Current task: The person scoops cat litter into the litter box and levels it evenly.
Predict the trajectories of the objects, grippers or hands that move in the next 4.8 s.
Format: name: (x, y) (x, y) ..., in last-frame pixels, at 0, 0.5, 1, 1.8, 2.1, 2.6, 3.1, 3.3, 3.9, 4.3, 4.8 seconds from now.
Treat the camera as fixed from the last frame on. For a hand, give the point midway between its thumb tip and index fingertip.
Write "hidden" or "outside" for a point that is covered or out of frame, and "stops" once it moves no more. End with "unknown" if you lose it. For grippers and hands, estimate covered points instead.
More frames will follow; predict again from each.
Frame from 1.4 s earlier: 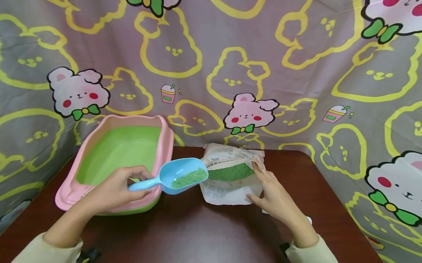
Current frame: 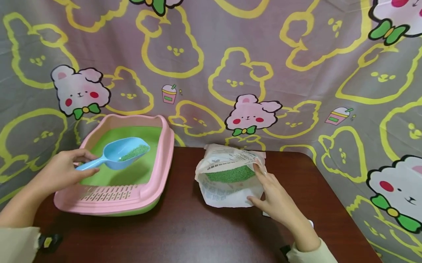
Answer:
light blue plastic scoop: (118, 154) (120, 157) (117, 159) (115, 161) (112, 160) (105, 162) (104, 162) (106, 159) (112, 150) (127, 147) (130, 142)
left hand: (97, 167) (100, 162) (99, 162) (100, 162) (96, 161) (88, 164) (86, 163) (88, 161) (91, 157) (106, 154) (107, 154)

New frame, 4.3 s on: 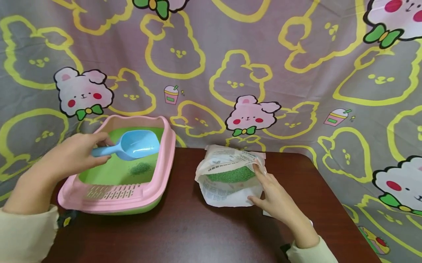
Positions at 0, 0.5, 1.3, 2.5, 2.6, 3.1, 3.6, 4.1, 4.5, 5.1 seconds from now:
light blue plastic scoop: (131, 146) (135, 142) (178, 165) (204, 190) (205, 189) (214, 185) (215, 185) (217, 182) (220, 179) (225, 176)
left hand: (111, 154) (113, 153) (155, 178) (182, 196) (184, 195) (196, 192) (201, 188) (203, 186) (206, 184) (214, 180)

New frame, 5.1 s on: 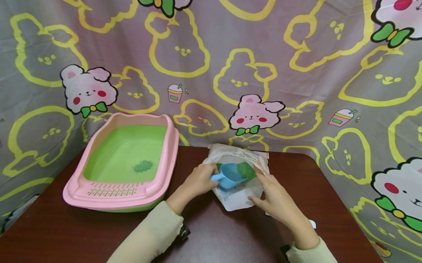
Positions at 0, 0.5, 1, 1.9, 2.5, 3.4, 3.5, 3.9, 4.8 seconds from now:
light blue plastic scoop: (228, 176) (233, 174) (234, 173) (229, 178) (225, 180) (215, 184) (213, 185) (204, 186) (178, 179)
left hand: (216, 180) (222, 178) (223, 177) (215, 184) (207, 186) (194, 190) (192, 191) (182, 191) (156, 187)

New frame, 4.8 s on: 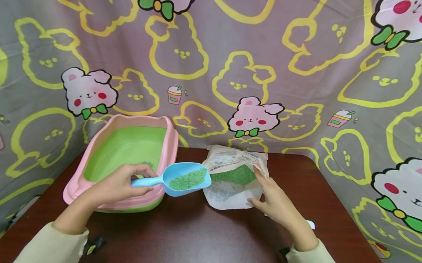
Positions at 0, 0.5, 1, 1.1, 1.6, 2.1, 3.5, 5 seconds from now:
light blue plastic scoop: (177, 180) (158, 167) (141, 155) (138, 154) (125, 151) (124, 154) (118, 154) (112, 146)
left hand: (155, 187) (135, 177) (117, 167) (114, 165) (103, 162) (104, 162) (102, 159) (91, 153)

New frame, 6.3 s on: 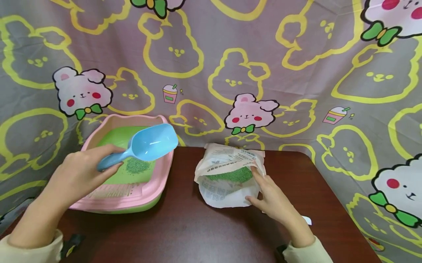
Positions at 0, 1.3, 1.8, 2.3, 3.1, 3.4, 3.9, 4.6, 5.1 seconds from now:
light blue plastic scoop: (145, 146) (194, 182) (200, 191) (209, 190) (213, 183) (212, 180) (215, 178) (221, 174) (224, 171)
left hand: (124, 159) (171, 191) (181, 197) (191, 196) (198, 187) (199, 184) (201, 181) (209, 176) (211, 173)

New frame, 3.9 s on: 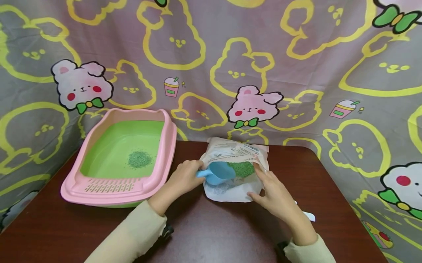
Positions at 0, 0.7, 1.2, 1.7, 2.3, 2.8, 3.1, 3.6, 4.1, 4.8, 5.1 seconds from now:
light blue plastic scoop: (217, 173) (223, 169) (226, 166) (230, 164) (230, 168) (228, 173) (226, 174) (223, 176) (222, 178) (208, 181) (204, 179)
left hand: (203, 177) (210, 171) (213, 169) (219, 165) (218, 170) (215, 177) (211, 180) (206, 182) (202, 185) (187, 189) (182, 187)

